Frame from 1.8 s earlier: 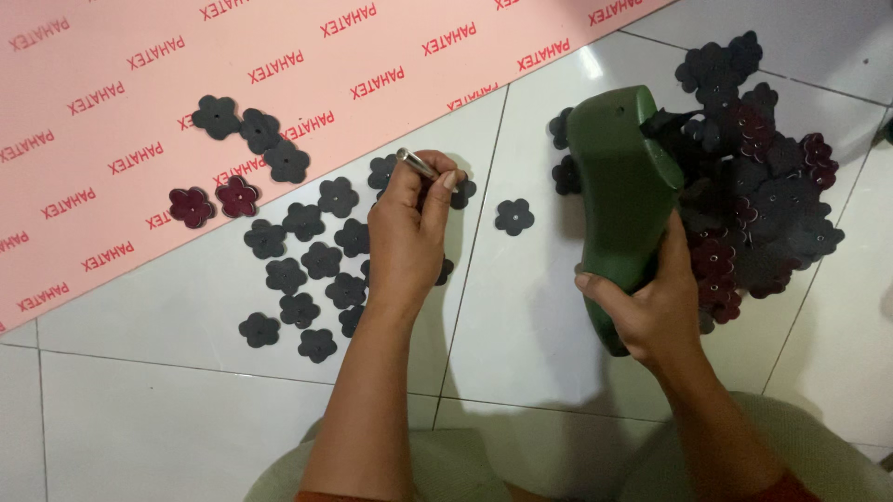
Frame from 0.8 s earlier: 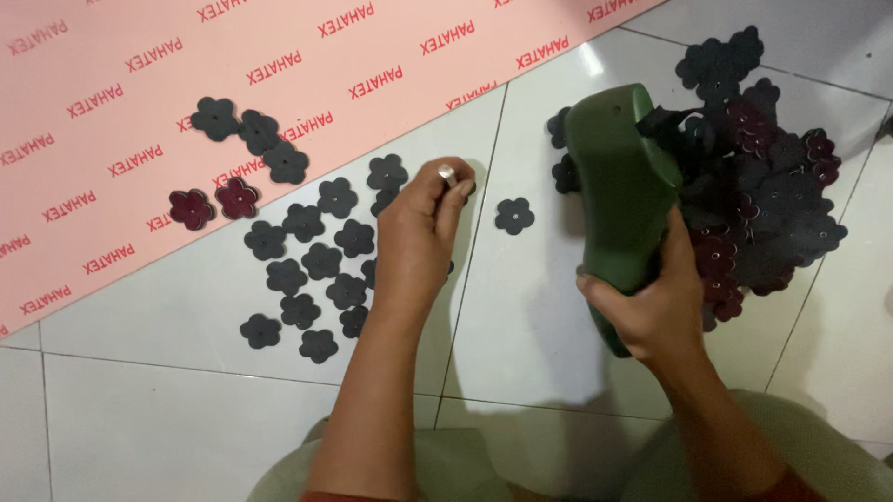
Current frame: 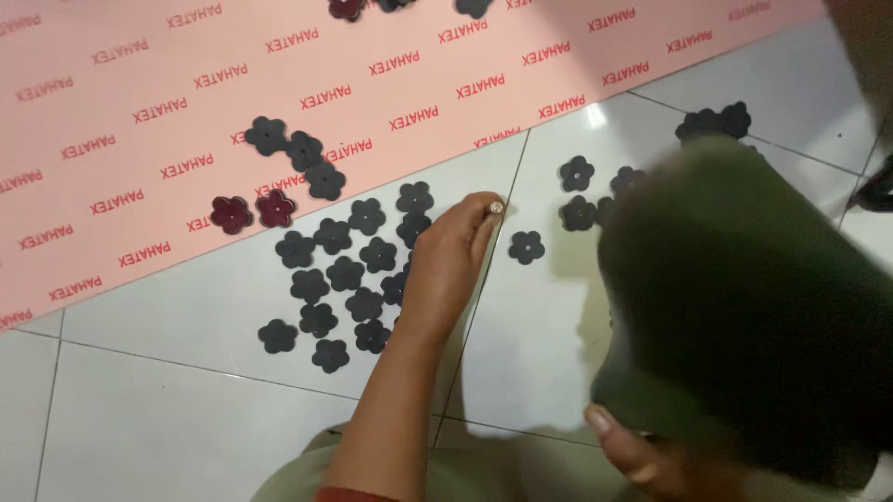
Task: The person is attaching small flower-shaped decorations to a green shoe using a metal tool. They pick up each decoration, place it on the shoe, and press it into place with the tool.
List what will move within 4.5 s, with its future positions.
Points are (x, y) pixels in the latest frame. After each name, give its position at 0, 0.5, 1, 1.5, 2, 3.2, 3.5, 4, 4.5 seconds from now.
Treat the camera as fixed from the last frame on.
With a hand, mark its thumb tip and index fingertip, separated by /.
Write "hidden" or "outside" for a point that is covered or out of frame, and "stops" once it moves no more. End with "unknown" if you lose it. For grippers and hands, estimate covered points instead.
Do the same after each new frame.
green shoe last: (739, 307) (639, 250) (584, 247) (578, 247) (577, 248) (686, 248) (576, 255) (612, 243) (596, 238)
metal punch tool: (495, 209) (445, 188) (367, 180) (377, 183) (375, 182) (503, 211) (503, 210) (503, 208) (407, 199)
black flower decoration: (413, 198) (413, 198) (415, 197) (484, 220) stops
left hand: (495, 216)/(493, 201) (468, 194)/(469, 187) (390, 175)/(392, 176) (401, 182)/(404, 185) (397, 178)/(399, 179) (504, 219)/(496, 203) (498, 224)/(495, 209) (499, 221)/(499, 205) (421, 222)/(417, 227)
right hand: (573, 406)/(628, 299) (601, 332)/(647, 257) (561, 316)/(590, 243) (554, 316)/(598, 237) (552, 318)/(608, 238) (599, 366)/(640, 299) (574, 359)/(629, 280) (581, 345)/(625, 261) (566, 301)/(610, 233)

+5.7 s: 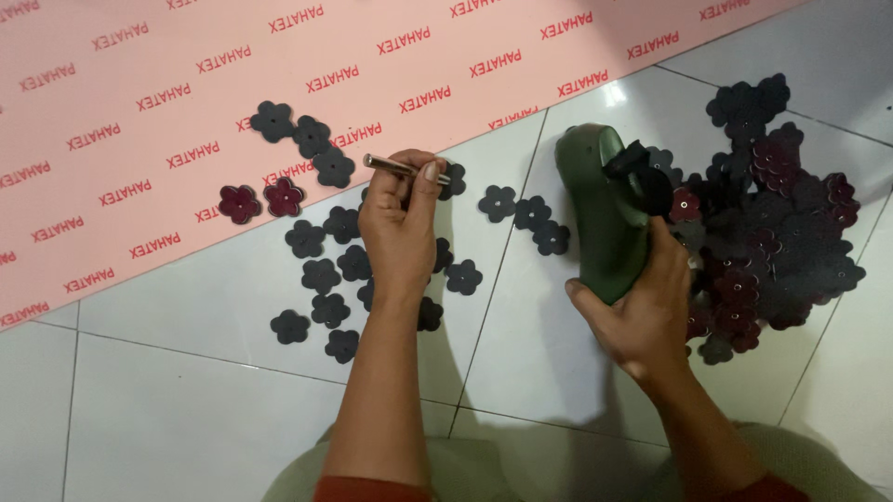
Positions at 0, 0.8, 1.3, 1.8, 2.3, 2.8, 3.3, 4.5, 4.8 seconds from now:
green shoe last: (604, 216) (607, 215) (654, 263) (563, 236) (628, 213) (613, 212) (613, 212) (608, 207) (608, 206)
metal punch tool: (405, 169) (443, 169) (512, 192) (463, 179) (410, 164) (472, 219) (431, 164) stops
black flower decoration: (452, 179) hidden hidden hidden (512, 203) stops
black flower decoration: (463, 276) (463, 276) (463, 276) (463, 276) (463, 276) (480, 244) (471, 199) stops
left hand: (431, 167)/(432, 163) (460, 179)/(457, 168) (510, 201)/(506, 183) (506, 205)/(504, 188) (447, 202)/(439, 207) (479, 237)/(469, 242) (461, 176)/(454, 176) stops
right hand: (574, 290)/(656, 216) (576, 291)/(649, 213) (579, 363)/(613, 280) (549, 333)/(592, 255) (593, 280)/(657, 208) (580, 281)/(665, 208) (578, 282)/(662, 205) stops

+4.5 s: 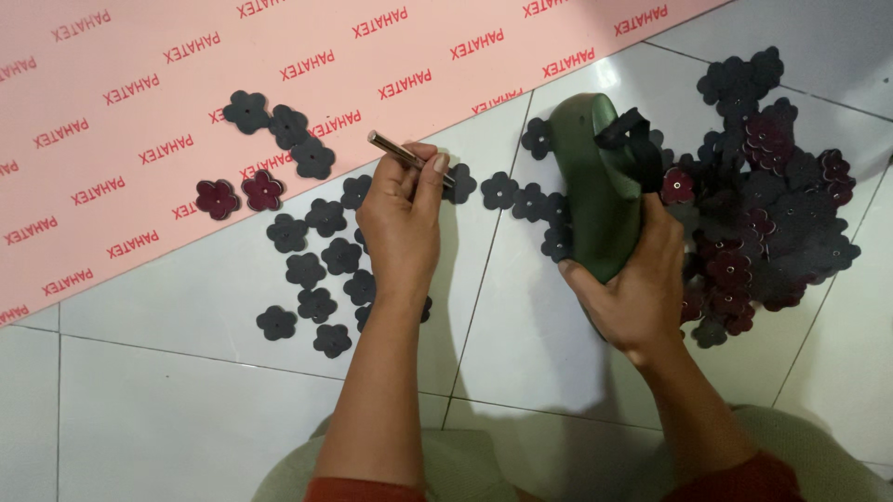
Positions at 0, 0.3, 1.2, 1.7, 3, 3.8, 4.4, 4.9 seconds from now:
green shoe last: (599, 191) (598, 191) (617, 242) (525, 217) (590, 188) stops
metal punch tool: (409, 158) (411, 157) (474, 176) hidden (367, 165) stops
left hand: (440, 158)/(436, 158) (443, 159)/(439, 158) (470, 185)/(462, 172) (469, 192)/(467, 176) (400, 169)/(397, 172) (397, 170)/(394, 173) (396, 164)/(393, 168) (399, 163)/(393, 165)
right hand: (568, 267)/(649, 188) (567, 269)/(648, 190) (554, 327)/(596, 250) (531, 314)/(588, 219) (564, 265)/(644, 178) stops

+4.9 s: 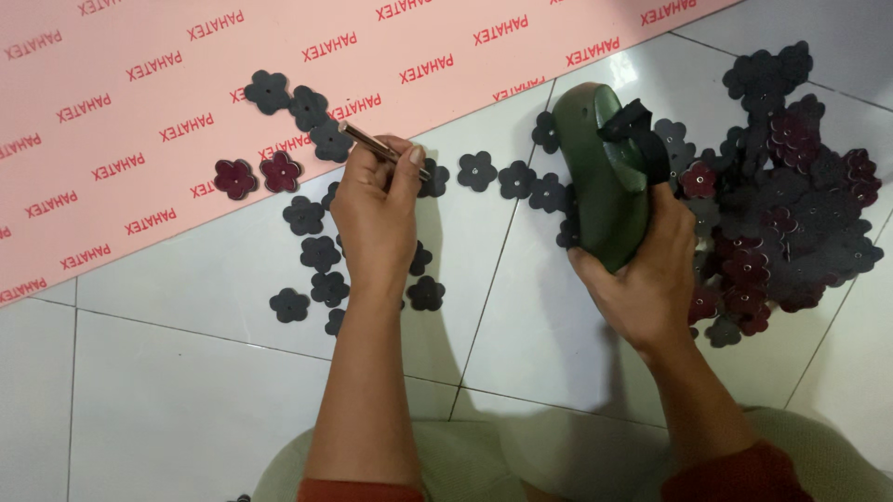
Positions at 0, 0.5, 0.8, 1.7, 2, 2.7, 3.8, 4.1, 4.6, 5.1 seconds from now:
green shoe last: (604, 179) (601, 179) (604, 181) (600, 212) (664, 177) (648, 178) (639, 177) (623, 186) (559, 203) (590, 203)
metal punch tool: (382, 149) (419, 157) (489, 170) (499, 162) (502, 160) (317, 161) (364, 154) (471, 158) (485, 161) (499, 164)
black flower decoration: (434, 177) (441, 176) (456, 173) (501, 162) (517, 159) (527, 192) stops
left hand: (416, 149)/(410, 152) (443, 168)/(431, 166) (501, 176)/(487, 163) (509, 185)/(501, 173) (514, 175)/(502, 165) (345, 149)/(344, 143) (379, 162)/(379, 166) (469, 168)/(461, 156) (496, 178)/(488, 172) (494, 178)/(489, 162)
right hand: (576, 255)/(659, 170) (571, 255)/(660, 175) (573, 254)/(646, 173) (577, 313)/(588, 252) (613, 264)/(671, 193) (602, 251)/(675, 174) (591, 254)/(669, 172) (588, 260)/(657, 185) (557, 312)/(605, 230) (574, 305)/(616, 219)

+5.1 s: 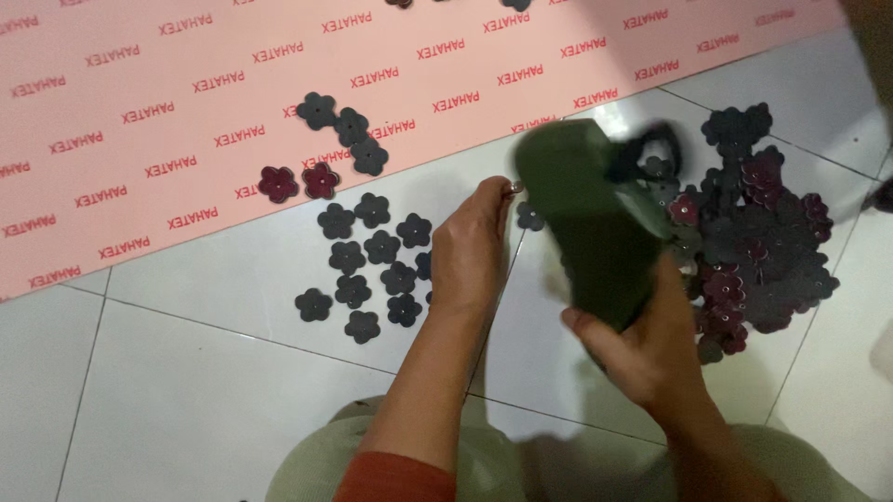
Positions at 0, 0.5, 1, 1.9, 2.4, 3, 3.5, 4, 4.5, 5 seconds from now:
green shoe last: (593, 223) (635, 211) (611, 214) (607, 214) (597, 216) (770, 254) (541, 207) (658, 217) (646, 204) (641, 193)
metal punch tool: (513, 187) (361, 183) (409, 172) (415, 161) (444, 159) (500, 175) (506, 176) (512, 177) (378, 164) (324, 280)
black flower decoration: (413, 230) (413, 230) (437, 201) (460, 176) (466, 173) hidden hidden (529, 228) hidden hidden
left hand: (508, 198)/(504, 185) (385, 202)/(376, 204) (430, 191)/(422, 193) (443, 156)/(442, 160) (461, 167)/(453, 165) (499, 178)/(489, 170) (488, 190)/(489, 180) (533, 187)/(530, 180) (415, 182)/(417, 167) (337, 268)/(344, 256)
right hand: (579, 313)/(615, 238) (600, 272)/(648, 215) (580, 278)/(649, 211) (574, 283)/(646, 211) (572, 281)/(640, 211) (588, 343)/(608, 277) (550, 303)/(580, 227) (623, 277)/(689, 225) (605, 252)/(687, 225) (603, 241)/(686, 211)

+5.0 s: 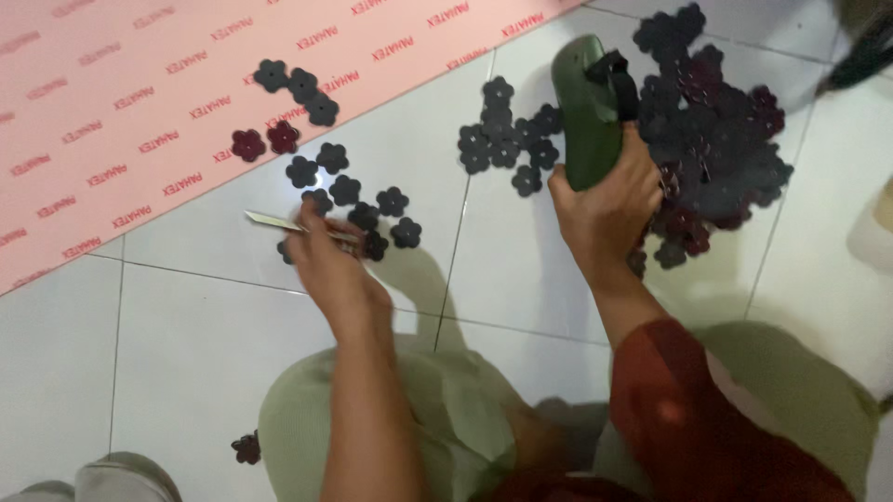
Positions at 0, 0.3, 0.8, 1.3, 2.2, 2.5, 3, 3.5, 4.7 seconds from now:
green shoe last: (589, 114) (543, 146) (574, 143) (608, 200) (608, 200) (608, 200) (608, 200) (608, 200) (606, 182)
metal punch tool: (300, 227) (257, 217) (264, 208) (237, 230) (317, 140) (388, 89) (391, 102) (395, 102) (433, 101)
black flower decoration: (406, 233) (406, 233) (406, 233) (406, 233) (442, 148) stops
left hand: (309, 215)/(316, 206) (254, 212)/(280, 204) (267, 206)/(288, 193) (220, 226)/(241, 200) (332, 148)/(334, 124) (404, 92)/(402, 69) (415, 107)/(406, 86) (419, 107)/(410, 87) (440, 110)/(431, 90)
right hand: (563, 169)/(631, 124) (526, 206)/(579, 154) (547, 198)/(609, 148) (417, 276)/(423, 216) (457, 180)/(471, 123) (470, 195)/(490, 150) (466, 197)/(486, 151) (465, 199)/(485, 150) (578, 228)/(666, 193)

